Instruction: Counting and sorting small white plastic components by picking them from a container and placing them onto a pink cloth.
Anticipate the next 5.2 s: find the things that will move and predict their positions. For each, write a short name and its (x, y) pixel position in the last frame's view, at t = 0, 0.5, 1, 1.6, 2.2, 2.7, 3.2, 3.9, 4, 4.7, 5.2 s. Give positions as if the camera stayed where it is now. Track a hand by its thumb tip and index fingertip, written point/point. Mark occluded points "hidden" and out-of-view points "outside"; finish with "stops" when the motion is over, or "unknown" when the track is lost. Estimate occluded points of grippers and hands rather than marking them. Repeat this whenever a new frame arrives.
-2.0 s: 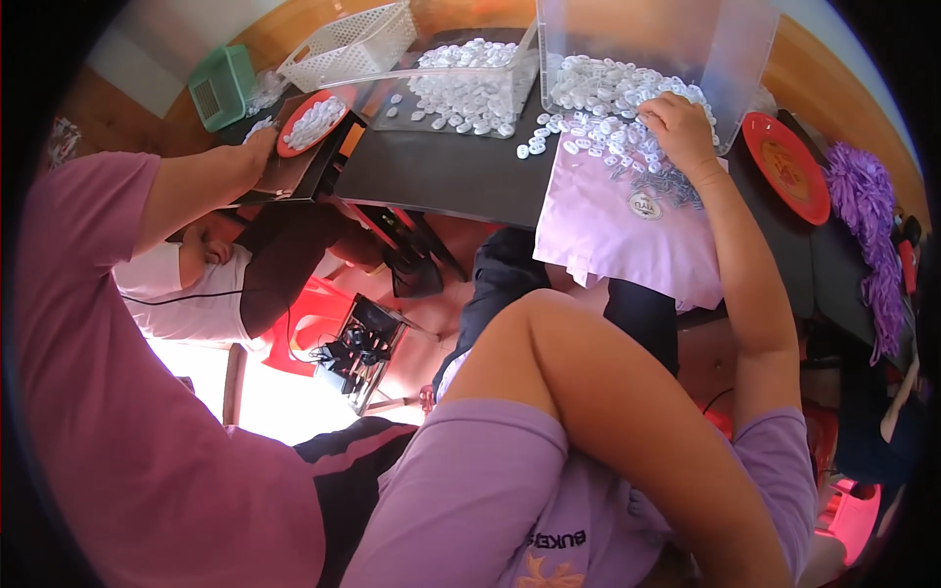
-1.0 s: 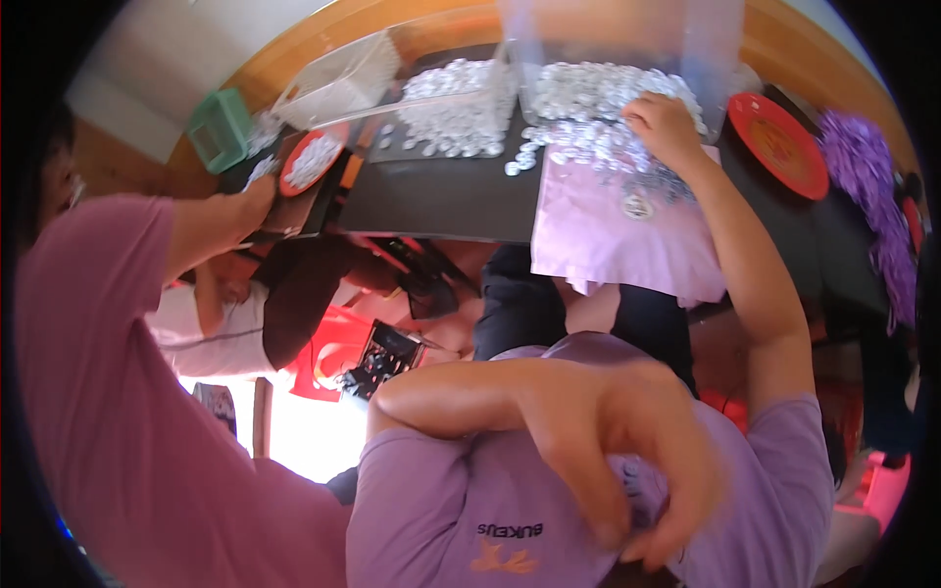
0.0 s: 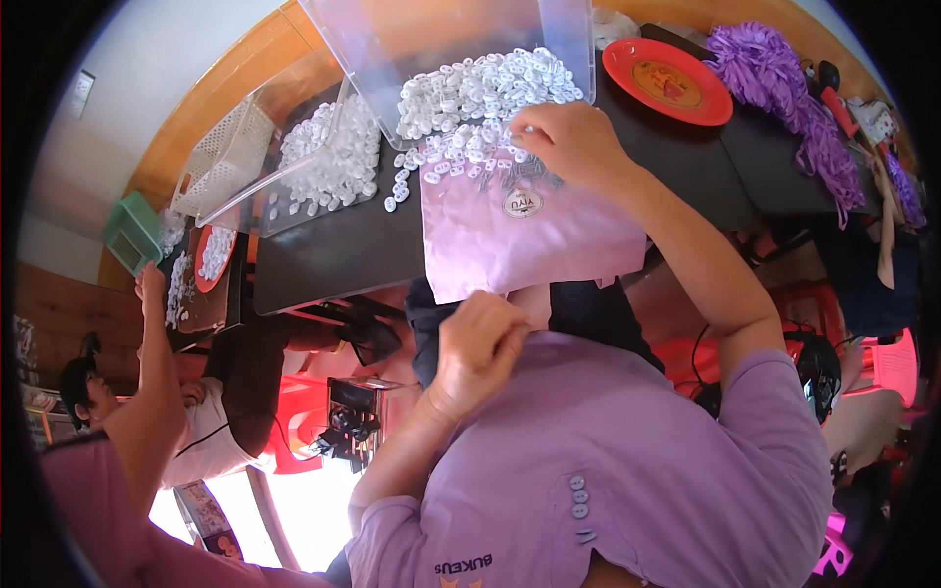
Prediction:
small white plastic cord-lock shell: hidden hidden hidden hidden hidden (478, 174) (470, 166) (469, 173) (467, 177) (451, 183) (450, 185)
left hand: (522, 325)/(522, 319) (439, 196)/(436, 193) (449, 178)/(448, 177) (475, 164)/(461, 153) (464, 173)/(462, 165) (470, 180)/(460, 164) (468, 174)/(464, 165) (464, 174)/(468, 187) (463, 180)/(466, 190) (451, 185)/(451, 185) (448, 187)/(448, 186)
right hand: (522, 142)/(520, 135) (549, 186)/(544, 180) (543, 193)/(533, 186) (519, 139)/(514, 130) (508, 132)/(507, 128) (497, 170)/(479, 164) (481, 179)/(476, 172) (478, 173)/(484, 174) (478, 176)/(483, 174) (495, 186)/(494, 182) (493, 185)/(484, 179)

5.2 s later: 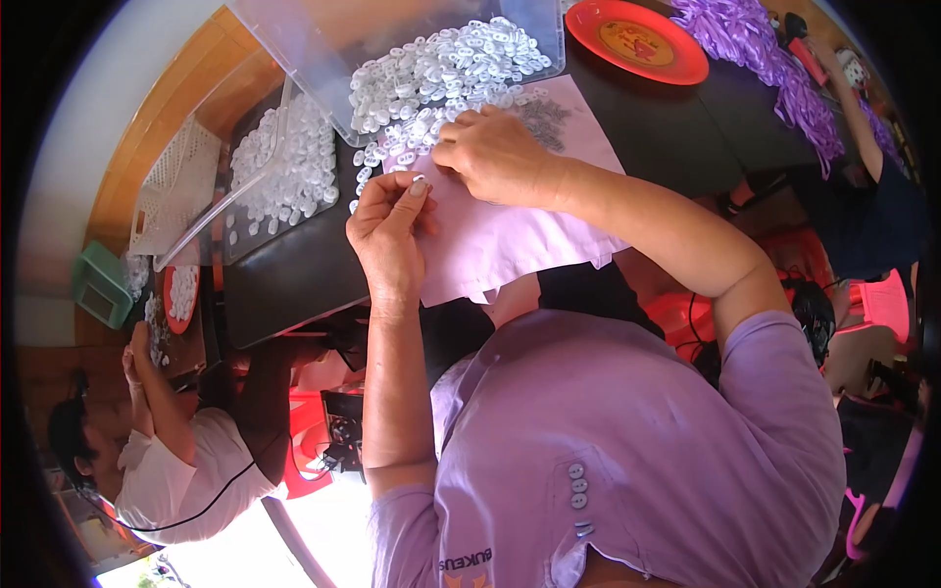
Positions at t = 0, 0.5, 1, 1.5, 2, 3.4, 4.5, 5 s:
right hand: (464, 170)/(453, 164) (478, 158)/(468, 158) (451, 162)/(447, 166) (446, 170)/(443, 163) (431, 146)/(430, 143) (452, 154)/(439, 154) (451, 128)/(443, 120) (450, 151)/(446, 151)

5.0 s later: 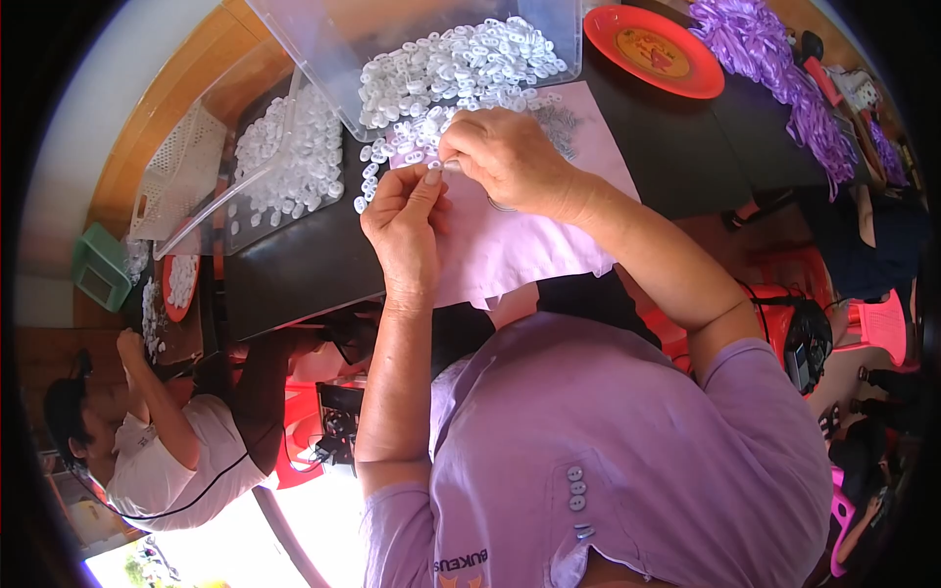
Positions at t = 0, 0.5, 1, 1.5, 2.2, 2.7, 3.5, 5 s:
right hand: (460, 153)/(456, 153) (450, 165)/(446, 159) (721, 459)/(674, 501) (645, 570)/outside (644, 580)/outside (549, 122)/(537, 116) (528, 96)/(521, 90) (437, 154)/(447, 164)

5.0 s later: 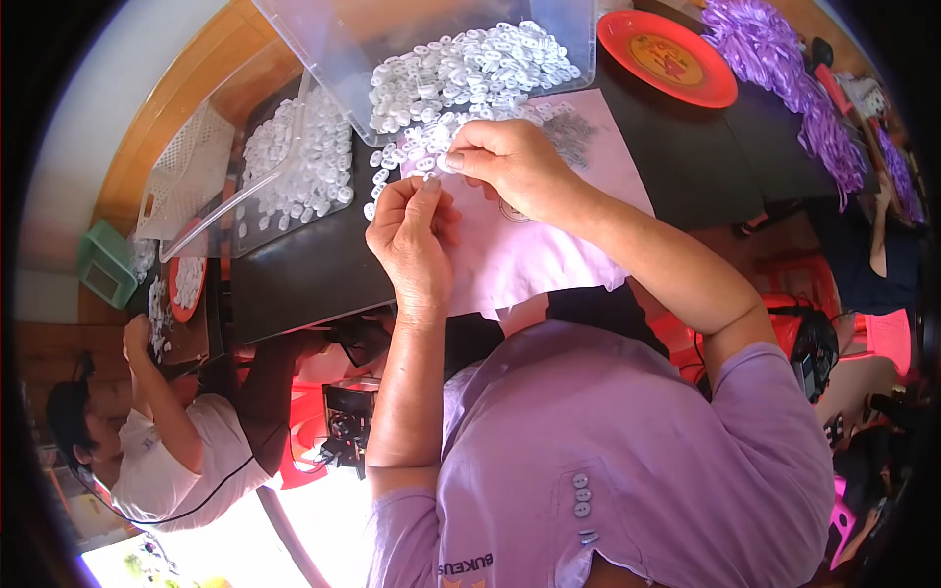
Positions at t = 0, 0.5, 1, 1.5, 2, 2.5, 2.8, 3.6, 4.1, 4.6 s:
small white plastic cord-lock shell: (429, 176) (427, 176) (437, 179) (454, 193) (454, 196) (457, 202) (451, 197) (436, 185) (441, 176) (445, 168)
small white plastic cord-lock insert: (445, 163) (450, 155) (442, 169) (451, 184) (455, 187) (456, 194) hidden hidden hidden hidden
left hand: (428, 182)/(433, 188) (426, 182)/(430, 185) (436, 184)/(434, 179) (468, 200)/(444, 174) (470, 203)/(446, 185) (484, 210)/(449, 196) (473, 209)/(445, 208) (438, 187)/(442, 165) (434, 182)/(439, 157) (447, 178)/(443, 152)
right hand: (450, 160)/(460, 170) (455, 153)/(456, 165) (449, 169)/(455, 182) (452, 175)/(462, 189) (459, 182)/(473, 203) (459, 188)/(474, 211) (455, 213)/(472, 234) (452, 174)/(448, 193) (440, 155)/(442, 181) (447, 157)/(452, 171)

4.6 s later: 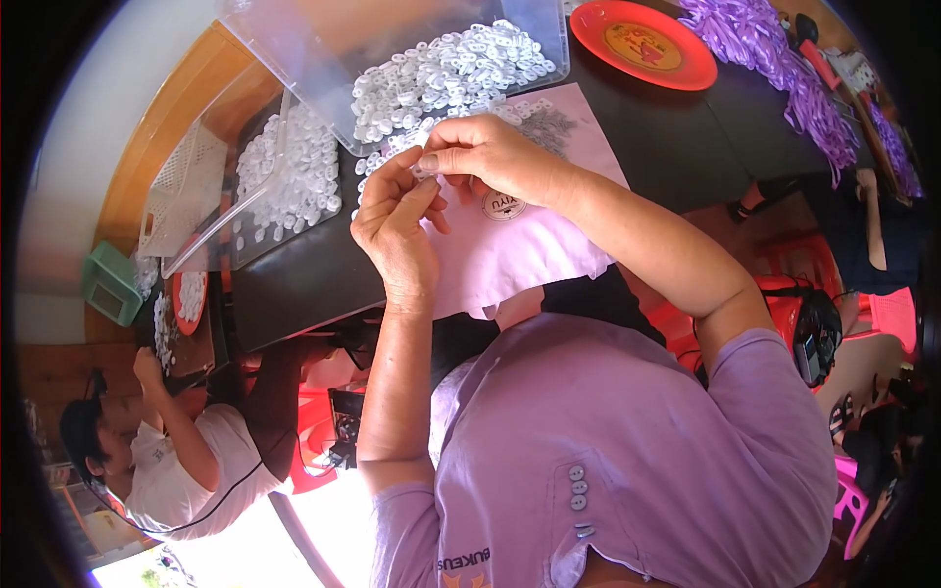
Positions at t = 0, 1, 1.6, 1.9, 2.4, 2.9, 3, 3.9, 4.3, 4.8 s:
small white plastic cord-lock shell: (423, 172) (438, 202) hidden hidden hidden hidden hidden hidden hidden hidden
left hand: (425, 182)/(420, 157) (459, 200)/(434, 194) (297, 176)/(270, 180) (254, 141)/(233, 135) (447, 175)/(442, 173) (428, 169)/(433, 170) (425, 174)/(427, 173) (459, 180)/(457, 176) (453, 183)/(447, 179) (453, 188)/(450, 179)
right hand: (423, 162)/(430, 175) (440, 187)/(453, 201) (464, 148)/(465, 160) (489, 145)/(496, 149) (496, 138)/(500, 135) (463, 153)/(459, 147) (459, 146)/(456, 142) (480, 113)/(477, 110) stops

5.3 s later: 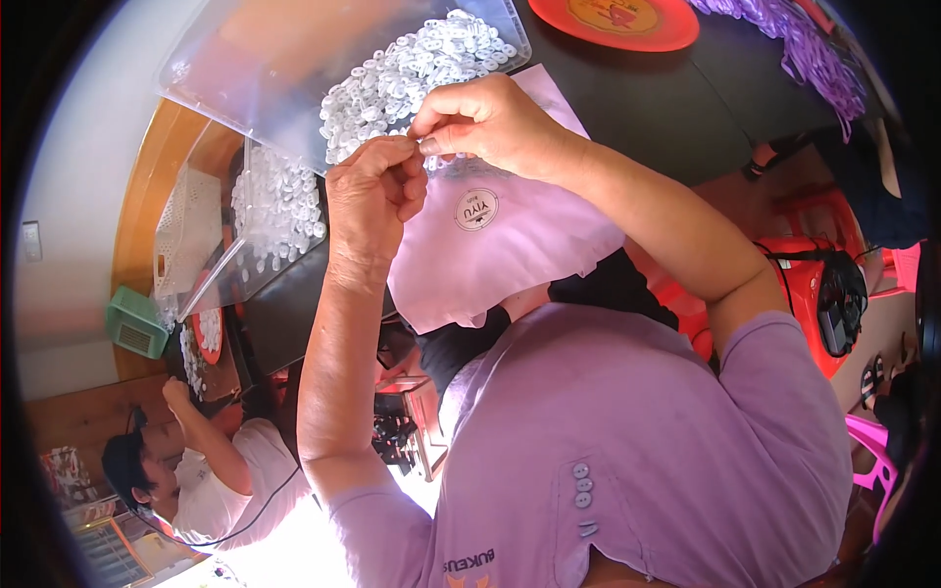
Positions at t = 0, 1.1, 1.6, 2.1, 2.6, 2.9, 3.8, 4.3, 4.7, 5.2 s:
small white plastic cord-lock shell: (418, 143) (424, 162) (420, 168) (418, 167) (417, 178) (420, 171) (422, 181) (405, 185) (337, 166) (381, 176)
small white plastic cord-lock insert: hidden hidden hidden hidden hidden hidden hidden (403, 150) (385, 197) (396, 158)
left hand: (403, 139)/(414, 146) (422, 162)/(430, 165) (407, 171)/(415, 172) (411, 171)/(418, 171) (414, 180)/(417, 179) (414, 177)/(419, 176) (420, 185)/(422, 186) (404, 189)/(408, 189) (339, 171)/(343, 167) (376, 183)/(382, 181)
right hand: (427, 144)/(420, 140) (425, 153)/(433, 151) (428, 152)/(429, 154) (429, 154)/(428, 154) (429, 168)/(430, 164) (432, 159)/(430, 156) (397, 140)/(406, 130) (402, 150)/(399, 143) (391, 197)/(388, 190) (406, 156)/(402, 154)

